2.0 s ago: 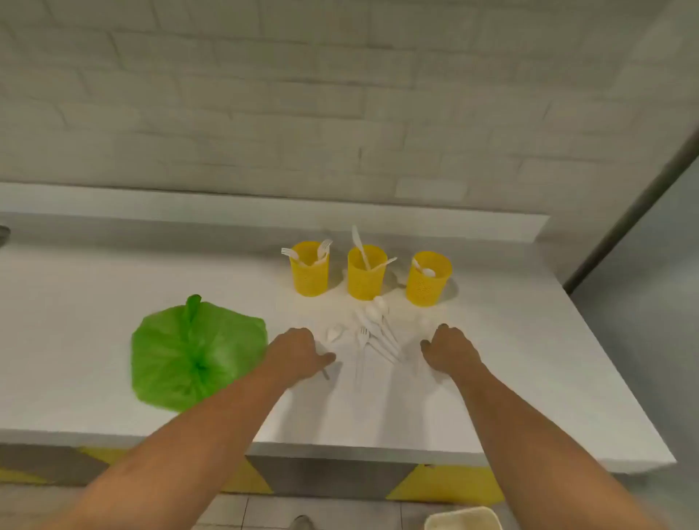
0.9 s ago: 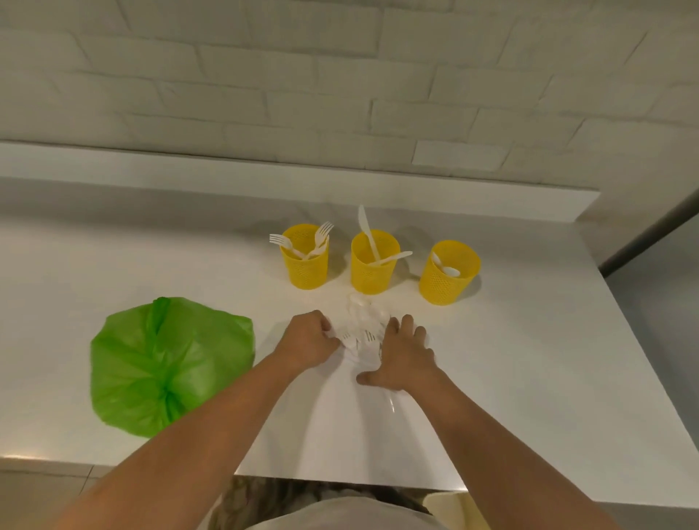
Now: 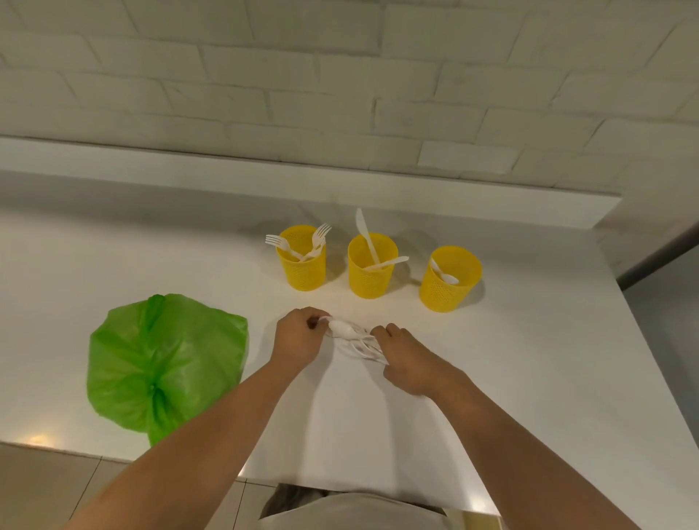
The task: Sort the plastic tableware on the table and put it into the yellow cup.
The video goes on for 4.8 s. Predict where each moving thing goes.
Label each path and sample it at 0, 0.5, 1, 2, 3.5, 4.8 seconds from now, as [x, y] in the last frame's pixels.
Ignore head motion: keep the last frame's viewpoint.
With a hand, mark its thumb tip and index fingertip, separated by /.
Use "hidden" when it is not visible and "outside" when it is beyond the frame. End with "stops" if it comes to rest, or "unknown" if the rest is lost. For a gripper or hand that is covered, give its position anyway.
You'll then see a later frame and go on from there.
bunch of white plastic cutlery: [355, 339] [363, 338] [374, 334] [406, 255] [353, 267] [333, 276]
bunch of white plastic forks: hidden hidden hidden [422, 258] [383, 263] [422, 251]
left hand: [322, 321]/[328, 320] [323, 319]/[333, 315] [328, 322]/[336, 316] [372, 285]/[393, 278] [362, 241]/[375, 244] [344, 250]/[355, 252]
right hand: [391, 365]/[377, 341] [395, 360]/[378, 336] [386, 353]/[392, 344] [374, 266]/[379, 265] [369, 276]/[366, 276] [407, 255]/[398, 265]

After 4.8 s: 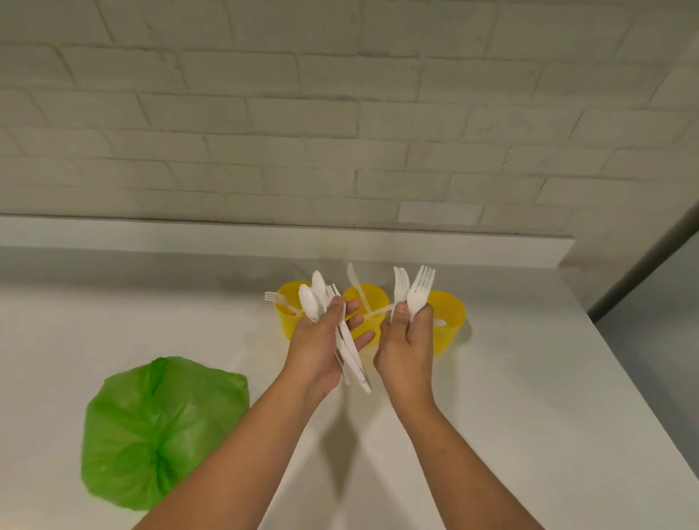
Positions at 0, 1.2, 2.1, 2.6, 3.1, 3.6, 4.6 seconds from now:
bunch of white plastic cutlery: [333, 326] [324, 349] [240, 326] [242, 321] [257, 325] [280, 328] [334, 327]
bunch of white plastic forks: [411, 297] [373, 295] [287, 275] [292, 293] stops
left hand: [341, 301]/[351, 302] [342, 304]/[339, 319] [251, 289]/[265, 291] [265, 298]/[255, 299] [283, 313]/[274, 309] [290, 291]/[288, 314] [333, 298]/[356, 294]
right hand: [399, 301]/[392, 311] [368, 305]/[355, 306] [281, 272]/[279, 263] [283, 267]/[284, 249] [266, 279]/[265, 292] [295, 345]/[306, 344] [346, 347]/[343, 345]

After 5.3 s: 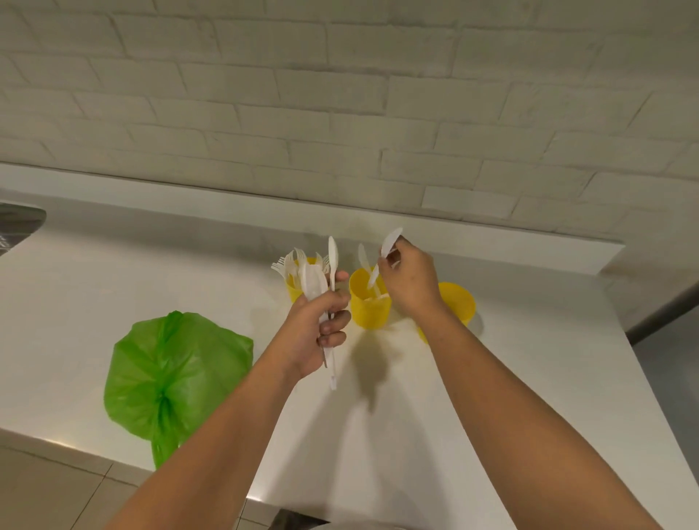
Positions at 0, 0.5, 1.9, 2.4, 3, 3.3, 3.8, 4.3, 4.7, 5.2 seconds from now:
bunch of white plastic cutlery: [324, 301] [326, 283] [325, 279] [348, 283] [414, 260] [446, 259] [471, 268] [477, 259] [466, 280] [446, 296]
white plastic knife: [383, 256] [386, 293] stops
left hand: [348, 300]/[348, 276] [351, 298]/[342, 280] [339, 274]/[342, 276] [380, 286]/[360, 295] [425, 288]/[418, 279] [445, 269]/[437, 286] [462, 277]/[467, 291] [466, 266]/[462, 268] [448, 272]/[468, 233] [441, 264]/[442, 247]
right hand: [383, 258]/[383, 254] [369, 260]/[366, 248] [433, 224]/[437, 222] [393, 232]/[374, 218] [416, 252]/[418, 247] [462, 241]/[462, 240] [475, 240]/[478, 242] [472, 244]/[479, 255] [458, 273]/[470, 273] [441, 285]/[450, 263]

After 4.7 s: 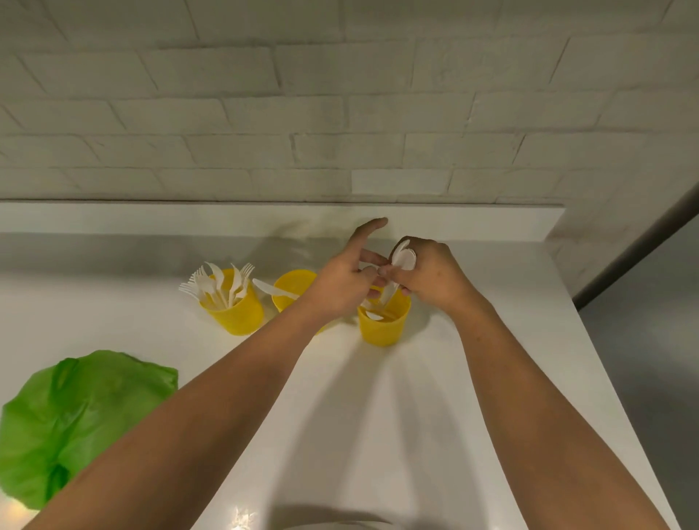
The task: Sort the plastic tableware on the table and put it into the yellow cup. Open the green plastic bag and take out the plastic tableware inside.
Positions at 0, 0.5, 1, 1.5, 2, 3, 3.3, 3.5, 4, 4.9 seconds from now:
green plastic bag: [79, 419] [79, 419] [79, 419] [74, 431] [142, 420] [304, 419] [308, 419] [313, 419] [314, 423] [322, 424]
bunch of white plastic cutlery: [396, 273] [378, 293] stops
left hand: [369, 271]/[386, 224] [358, 265]/[361, 243] [165, 327]/[169, 307] [24, 423]/[12, 408] [97, 412]/[92, 394] [298, 447]/[295, 416] [266, 422]/[261, 414] [260, 413]/[253, 395] [304, 432]/[304, 413] [257, 403]/[264, 394]
right hand: [383, 269]/[396, 268] [365, 286]/[376, 258] [209, 331]/[202, 330] [90, 437]/[102, 391] [173, 418]/[180, 384] [332, 455]/[324, 417] [345, 422]/[349, 420] [360, 411]/[362, 400] [361, 395]/[358, 394] [379, 370]/[375, 376]

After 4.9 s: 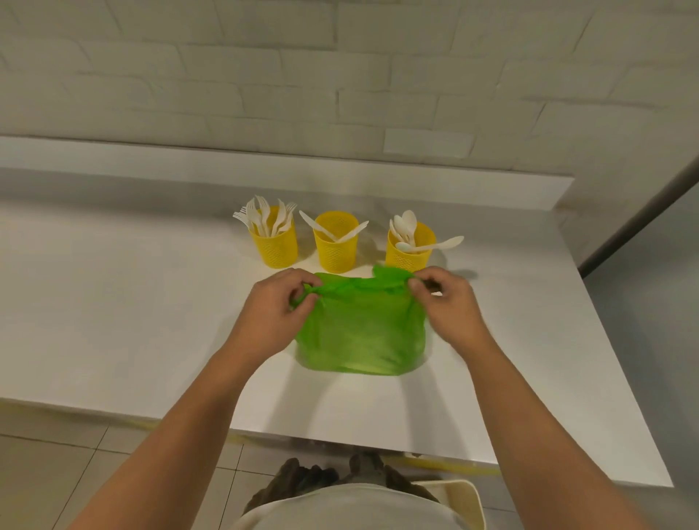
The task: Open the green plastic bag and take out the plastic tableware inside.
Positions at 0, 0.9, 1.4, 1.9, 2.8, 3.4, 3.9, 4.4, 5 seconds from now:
green plastic bag: [360, 325] [350, 327] [372, 327] [364, 328] [363, 340] [353, 350] [358, 339] [346, 342] [348, 323]
left hand: [311, 297]/[319, 289] [313, 272]/[321, 249] [359, 320]/[325, 263] [324, 268]/[332, 275] [295, 270]/[320, 284] [317, 312]/[312, 323] [301, 301]/[296, 296] [302, 305]/[287, 287] [291, 301]/[311, 294]
right hand: [411, 283]/[409, 285] [381, 319]/[397, 304] [419, 284]/[403, 266] [436, 304]/[431, 291] [444, 281]/[433, 274] [413, 315]/[404, 308] [424, 288]/[415, 285] [423, 332]/[423, 318] [418, 304]/[399, 295]

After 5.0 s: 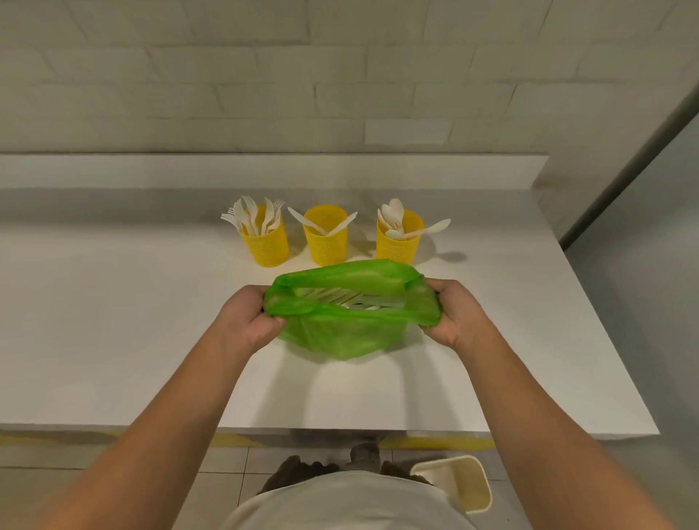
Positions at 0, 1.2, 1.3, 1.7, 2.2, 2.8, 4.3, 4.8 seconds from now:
green plastic bag: [349, 309] [312, 297] [301, 295] [293, 313] [290, 307] [286, 314] stops
handful of white plastic cutlery: [344, 299] [344, 299] [344, 299] [344, 299] [344, 299] [327, 312] [332, 310] [335, 303]
left hand: [289, 296]/[309, 287] [266, 245]/[282, 253] [260, 244]/[277, 249] [262, 263]/[260, 241] [252, 259]/[258, 234] [241, 263]/[251, 241] [253, 261]/[265, 241] [254, 259]/[263, 240]
right hand: [413, 287]/[394, 280] [386, 290]/[374, 277] [367, 289]/[350, 282] [306, 277]/[297, 267] [305, 303]/[310, 265] [324, 313]/[320, 296] [324, 299]/[324, 293] [312, 317]/[322, 302]

